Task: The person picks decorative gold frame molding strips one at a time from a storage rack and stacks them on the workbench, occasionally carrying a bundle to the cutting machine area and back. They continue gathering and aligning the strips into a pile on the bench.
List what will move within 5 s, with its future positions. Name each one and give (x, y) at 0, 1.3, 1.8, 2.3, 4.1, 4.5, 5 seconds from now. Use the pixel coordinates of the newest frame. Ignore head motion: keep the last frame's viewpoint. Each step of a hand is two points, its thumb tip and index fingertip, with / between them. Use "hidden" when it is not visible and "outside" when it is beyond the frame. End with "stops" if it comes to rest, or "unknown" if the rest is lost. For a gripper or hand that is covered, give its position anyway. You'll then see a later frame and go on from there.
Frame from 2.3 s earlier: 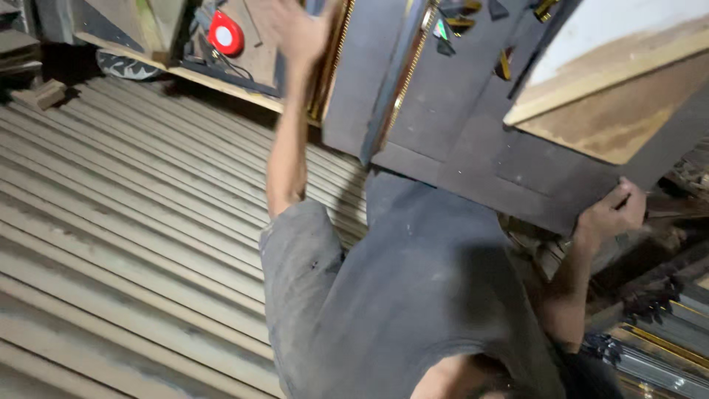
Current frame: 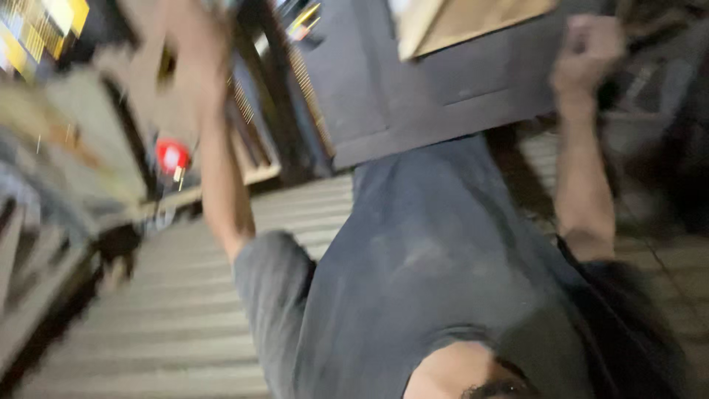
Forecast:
wooden miter jig: (465, 22) (460, 39) (461, 26) (461, 12) (464, 14) (477, 9) outside
gold molding strip: hidden (423, 44) (424, 42) (422, 11) (472, 112) stops
gold molding strip: hidden hidden hidden hidden (426, 4) (472, 95) (472, 95)
gold molding strip: hidden hidden hidden hidden (278, 72) (395, 68) (425, 13)
left hand: (235, 1)/outside (387, 105)/(379, 97) (396, 84)/(388, 78) (262, 89)/(242, 88) (285, 94)/(274, 95) (392, 81)/(380, 63) (401, 62)/(394, 59)
right hand: (579, 15)/(578, 20) outside unknown

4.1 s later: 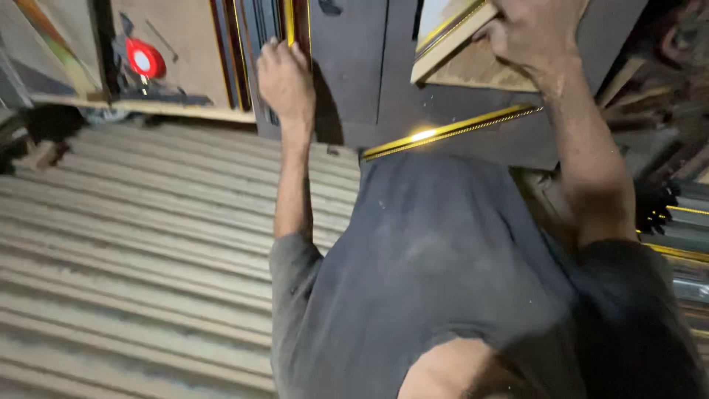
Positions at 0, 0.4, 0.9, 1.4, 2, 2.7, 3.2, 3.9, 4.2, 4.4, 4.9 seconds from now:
wooden miter jig: (482, 47) (495, 48) (495, 25) outside (503, 37) (484, 37) (494, 13) (508, 27) (494, 32) (487, 28) (503, 12)
gold molding strip: (452, 24) (459, 128) stops
gold molding strip: (289, 22) (402, 73) (449, 30) outside (460, 122) stops
gold molding strip: hidden hidden hidden hidden (349, 23) (460, 27) (452, 9) (461, 116) stops
gold molding strip: hidden hidden hidden hidden hidden hidden hidden (431, 66) (455, 24) (460, 28) (461, 1)
left hand: (289, 46)/(277, 43) (395, 81)/(390, 61) (410, 66)/(406, 60) (286, 39)/(252, 23) (340, 73)/(327, 63) (425, 62)/(420, 60) (283, 36)/(249, 24) (403, 81)/(395, 59) (404, 68)/(396, 56) (424, 64)/(416, 62) (267, 36)/(243, 26)
right hand: (493, 24)/(482, 13) (430, 92)/(417, 78) unknown

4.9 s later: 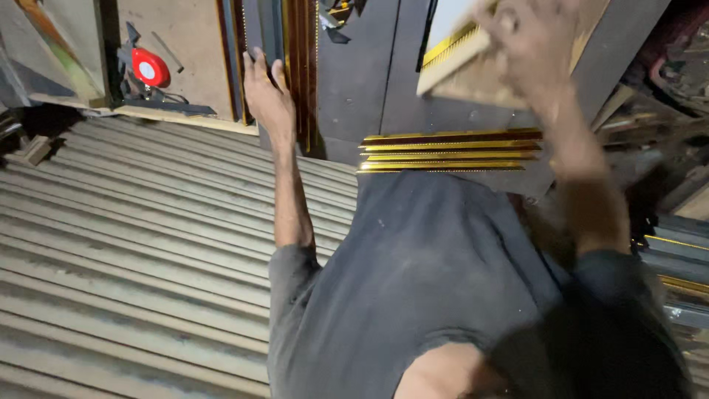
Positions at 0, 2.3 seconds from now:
wooden miter jig: (493, 55) (474, 77)
gold molding strip: (456, 39) (450, 139)
left hand: (272, 53)/(249, 42) (294, 69)/(279, 63)
right hand: (506, 35)/(492, 16) (483, 58)/(480, 49)

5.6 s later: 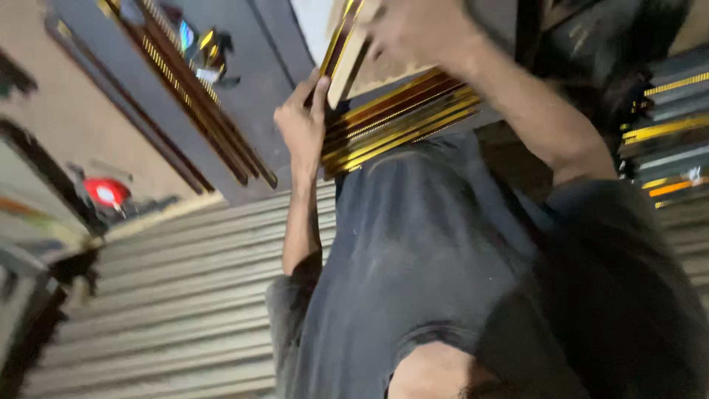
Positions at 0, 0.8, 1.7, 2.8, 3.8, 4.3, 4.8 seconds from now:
wooden miter jig: hidden (388, 31) (388, 31) (388, 31) (388, 31) (377, 40) outside
gold molding strip: (339, 40) (353, 19) (443, 68) (439, 95) (405, 72) (347, 33) (316, 5)
left hand: (324, 80)/(314, 70) (172, 137)/(168, 140) (418, 394)/(424, 387) (415, 372)/(400, 377) (350, 124)/(334, 99) (334, 71)/(328, 71) (237, 113)/(200, 111)

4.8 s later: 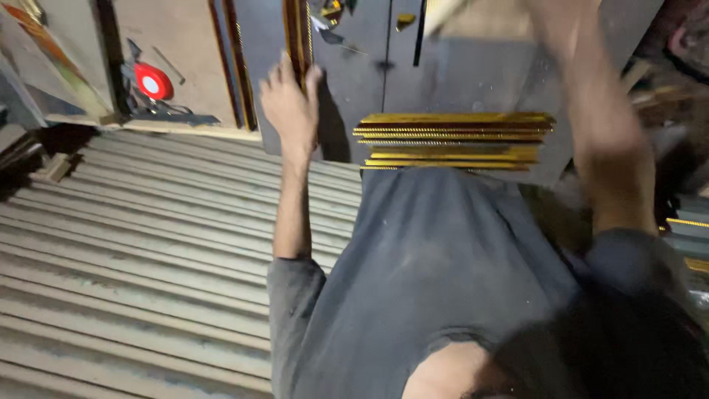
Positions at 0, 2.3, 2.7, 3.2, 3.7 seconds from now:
wooden miter jig: (493, 18) (479, 70) (495, 41) (487, 58) hidden
gold molding strip: hidden (291, 30) (407, 73) (461, 38) hidden
left hand: (314, 71)/(284, 53) (293, 70)/(284, 71) (377, 108)/(369, 97) (415, 80)/(408, 75) (234, 12)/(207, 19)
right hand: (488, 36)/(476, 11) (484, 48)/(476, 22) (420, 115)/(416, 99) (496, 39)/(506, 5) unknown

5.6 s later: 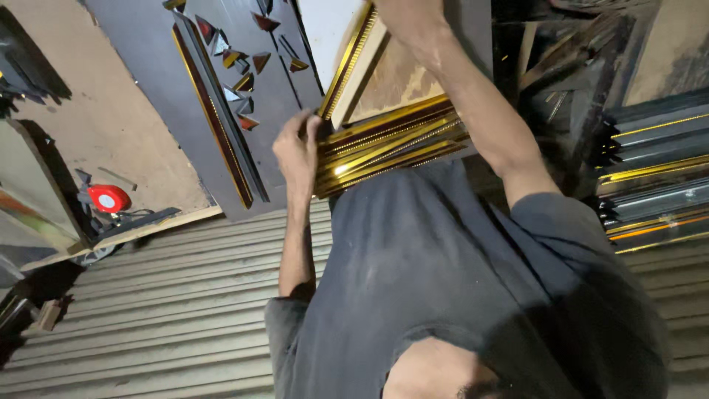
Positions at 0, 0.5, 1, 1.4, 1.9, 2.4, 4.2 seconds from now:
wooden miter jig: hidden hidden (379, 68) (392, 59) (378, 66) (375, 46) (381, 67)
gold molding strip: (348, 61) (332, 79) (342, 69) hidden hidden hidden hidden
gold molding strip: (211, 116) (211, 116) (201, 122) (306, 122) (347, 56) (330, 49) (387, 157)
gold molding strip: (224, 109) (224, 109) (224, 109) (224, 109) (224, 109) (210, 93) (337, 73)
left hand: (314, 118)/(307, 111) (307, 121)/(299, 110) (213, 147)/(203, 148) (305, 136)/(287, 126) (332, 98)/(327, 100) (250, 140)/(232, 139) (316, 112)/(310, 105)

